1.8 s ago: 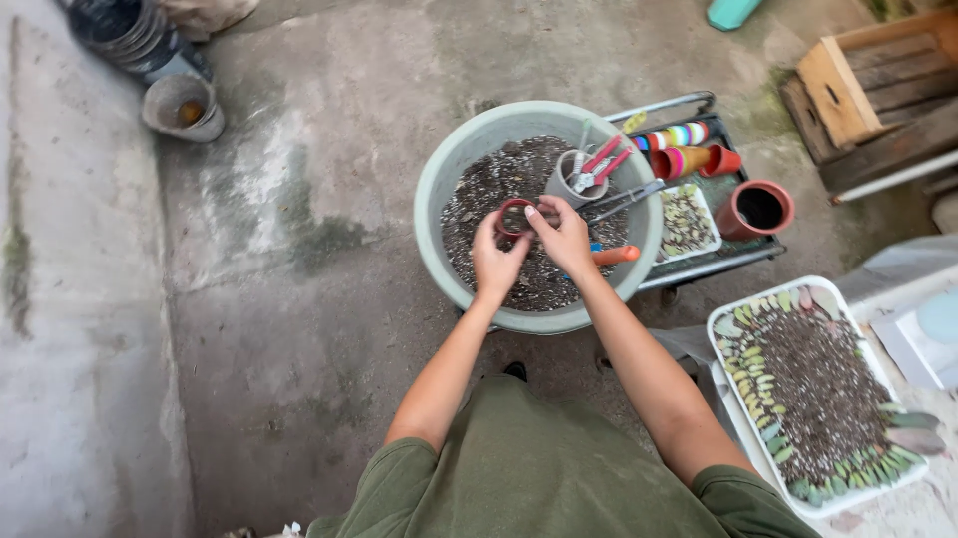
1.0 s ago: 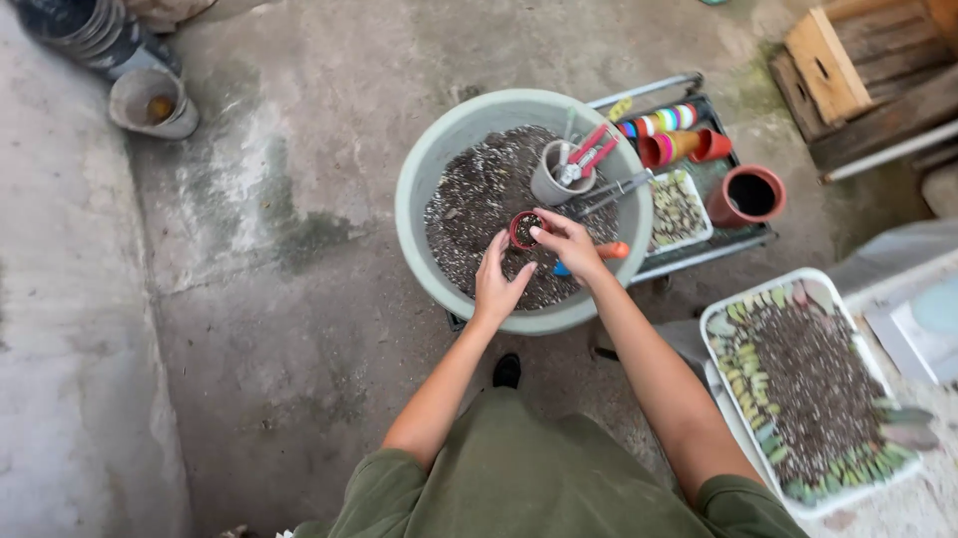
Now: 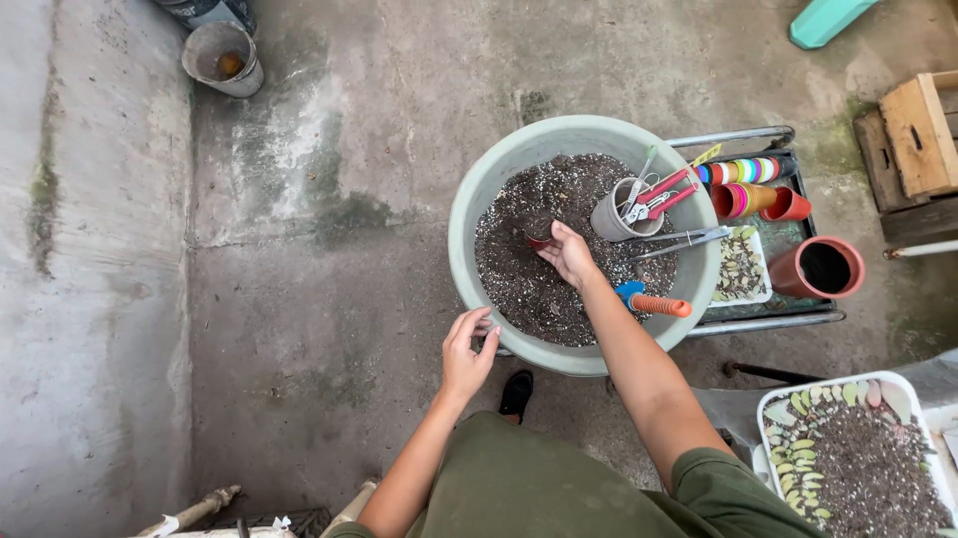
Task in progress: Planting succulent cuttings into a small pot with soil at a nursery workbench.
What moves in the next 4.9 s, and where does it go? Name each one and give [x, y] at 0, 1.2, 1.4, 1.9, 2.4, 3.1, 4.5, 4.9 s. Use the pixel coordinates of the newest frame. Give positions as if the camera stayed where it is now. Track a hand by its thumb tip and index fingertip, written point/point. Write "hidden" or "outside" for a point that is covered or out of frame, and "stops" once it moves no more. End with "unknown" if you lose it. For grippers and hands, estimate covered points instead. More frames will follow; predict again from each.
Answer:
small red-brown plastic pot: [542, 242] [572, 256] [678, 320] outside outside outside outside outside
left hand: [496, 329]/[489, 309] [573, 261]/[545, 229] [652, 321]/[637, 272] outside outside outside outside outside
right hand: [552, 221]/[546, 216] [605, 306]/[632, 276] [686, 388]/[711, 361] outside outside outside outside outside

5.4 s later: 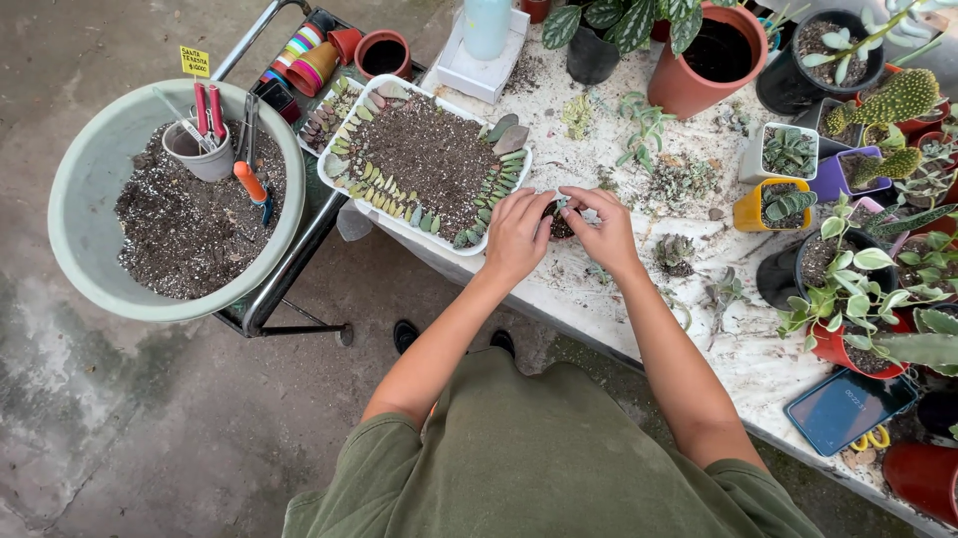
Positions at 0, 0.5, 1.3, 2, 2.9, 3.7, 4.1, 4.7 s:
left hand: [550, 217]/[554, 193] [554, 219]/[557, 183] [553, 222]/[548, 183] [553, 226]/[544, 179] [542, 224]/[527, 180] [534, 230]/[516, 185] [534, 230]/[517, 186] [556, 223]/[557, 208]
right hand: [563, 210]/[560, 190] [562, 215]/[557, 200] [568, 220]/[558, 211] [565, 225]/[556, 213] [555, 221]/[549, 219] [552, 226]/[552, 220] [554, 227]/[553, 221] [628, 223]/[625, 213]

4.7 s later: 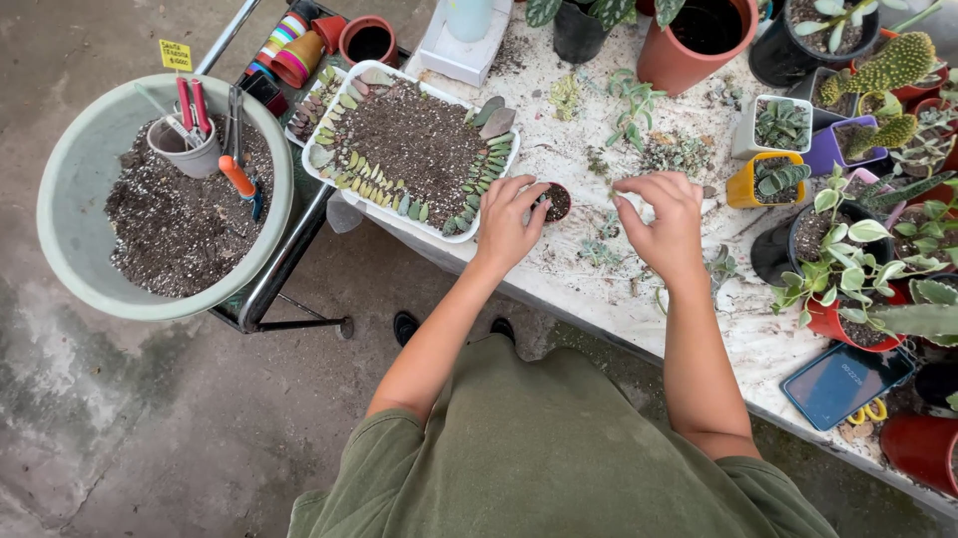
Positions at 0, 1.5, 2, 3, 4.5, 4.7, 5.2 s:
small blue-green succulent cutting: hidden hidden [626, 216] [599, 218] [580, 217] [577, 219] [562, 188]
left hand: [546, 204]/[548, 188] [551, 201]/[549, 191] [544, 206]/[543, 196] [527, 199]/[525, 190] [577, 236]/[579, 226] [577, 233]/[577, 224] [526, 203]/[524, 192]
right hand: [618, 200]/[615, 190] [600, 225]/[606, 226] [605, 218]/[606, 217] [592, 227]/[595, 223] [585, 232]/[584, 223] [581, 231]/[582, 223] [568, 191]/[568, 185]

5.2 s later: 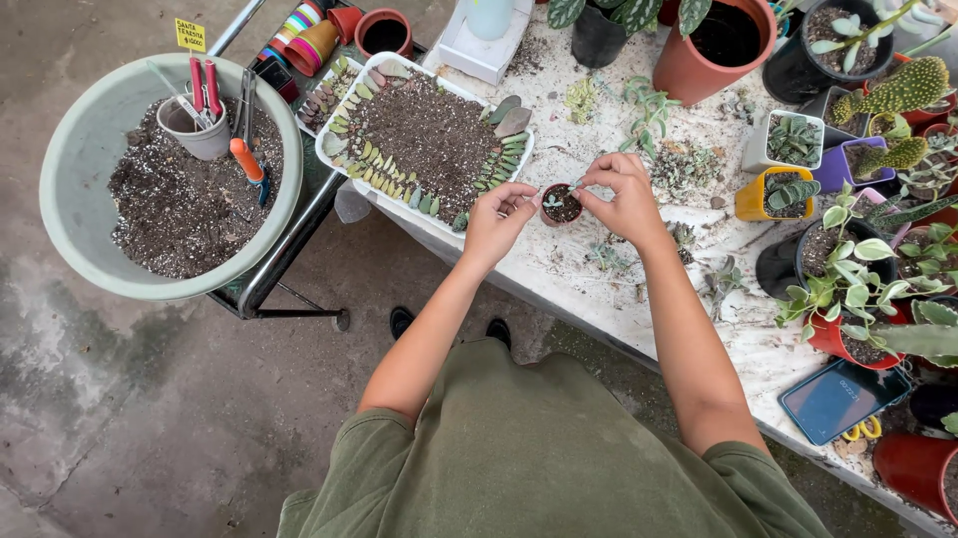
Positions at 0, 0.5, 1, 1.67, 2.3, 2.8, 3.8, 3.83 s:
left hand: [537, 202]/[535, 192] [537, 199]/[536, 190] [559, 217]/[554, 190] [571, 225]/[572, 192] [566, 225]/[565, 175] [564, 226]/[566, 186] [567, 225]/[567, 171] [567, 225]/[567, 171]

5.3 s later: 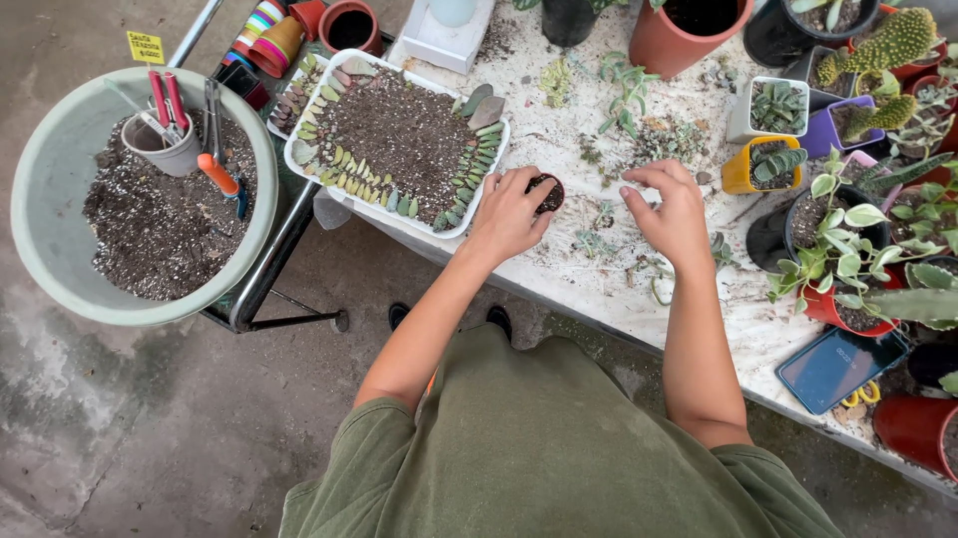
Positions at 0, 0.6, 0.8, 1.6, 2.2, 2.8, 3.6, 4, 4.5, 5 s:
yellow plant label on a stick: [145, 48] [145, 48] [145, 48] [145, 48] [145, 48] [145, 48] outside outside [639, 163] [703, 210]
small blue-green succulent cutting: [603, 217] hidden hidden [613, 181] [580, 188] [232, 230] [49, 261] [58, 201] [341, 157] [527, 203]
left hand: [548, 215]/[552, 184] [534, 212]/[530, 172] [537, 218]/[536, 195] [557, 226]/[552, 198] [453, 239]/[453, 246] [209, 248]/[201, 229] [47, 270]/[22, 259] [49, 210]/[38, 198] [336, 167]/[327, 140] [526, 211]/[520, 180]
right hand: [624, 190]/[624, 177] [595, 219]/[614, 195] [595, 218]/[608, 189] [595, 191]/[604, 169] [566, 196]/[571, 173] [255, 248]/[223, 212] [145, 43]/[161, 46] outside [616, 151]/[649, 148] [685, 203]/[690, 202]

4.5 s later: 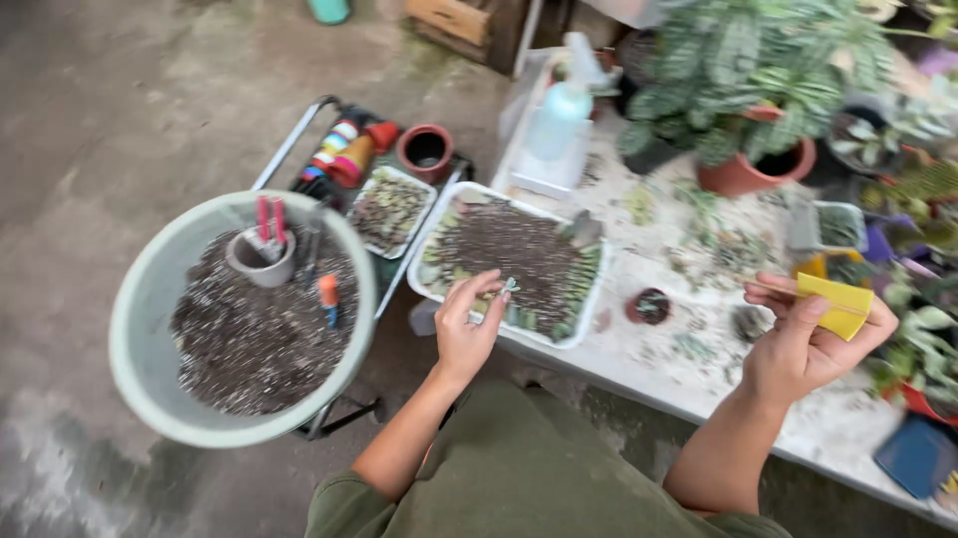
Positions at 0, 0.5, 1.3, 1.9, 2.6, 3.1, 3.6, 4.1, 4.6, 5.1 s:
yellow plant label on a stick: [832, 305] [844, 325] [746, 282] [719, 283] [719, 274] [735, 274] [740, 277] [738, 279] [809, 279] [866, 284]
small blue-green succulent cutting: [509, 285] [659, 314] hidden hidden [657, 328] [659, 296] [655, 297] [658, 300] hidden hidden
left hand: [504, 295]/[499, 272] [655, 320]/[654, 295] [638, 342]/[654, 322] [636, 343]/[652, 323] [662, 337]/[664, 317] [659, 305]/[660, 288] [658, 304]/[663, 292] [657, 306]/[667, 296] [656, 306]/[662, 296] [658, 308]/[670, 294]
right hand: [820, 299]/[843, 294] [826, 319]/[828, 317] [701, 302]/[707, 300] [677, 307]/[673, 304] [674, 303]/[672, 301] [684, 303]/[681, 303] [684, 305]/[681, 302] [683, 306]/[681, 303] [713, 302]/[714, 300] [749, 289]/[752, 291]

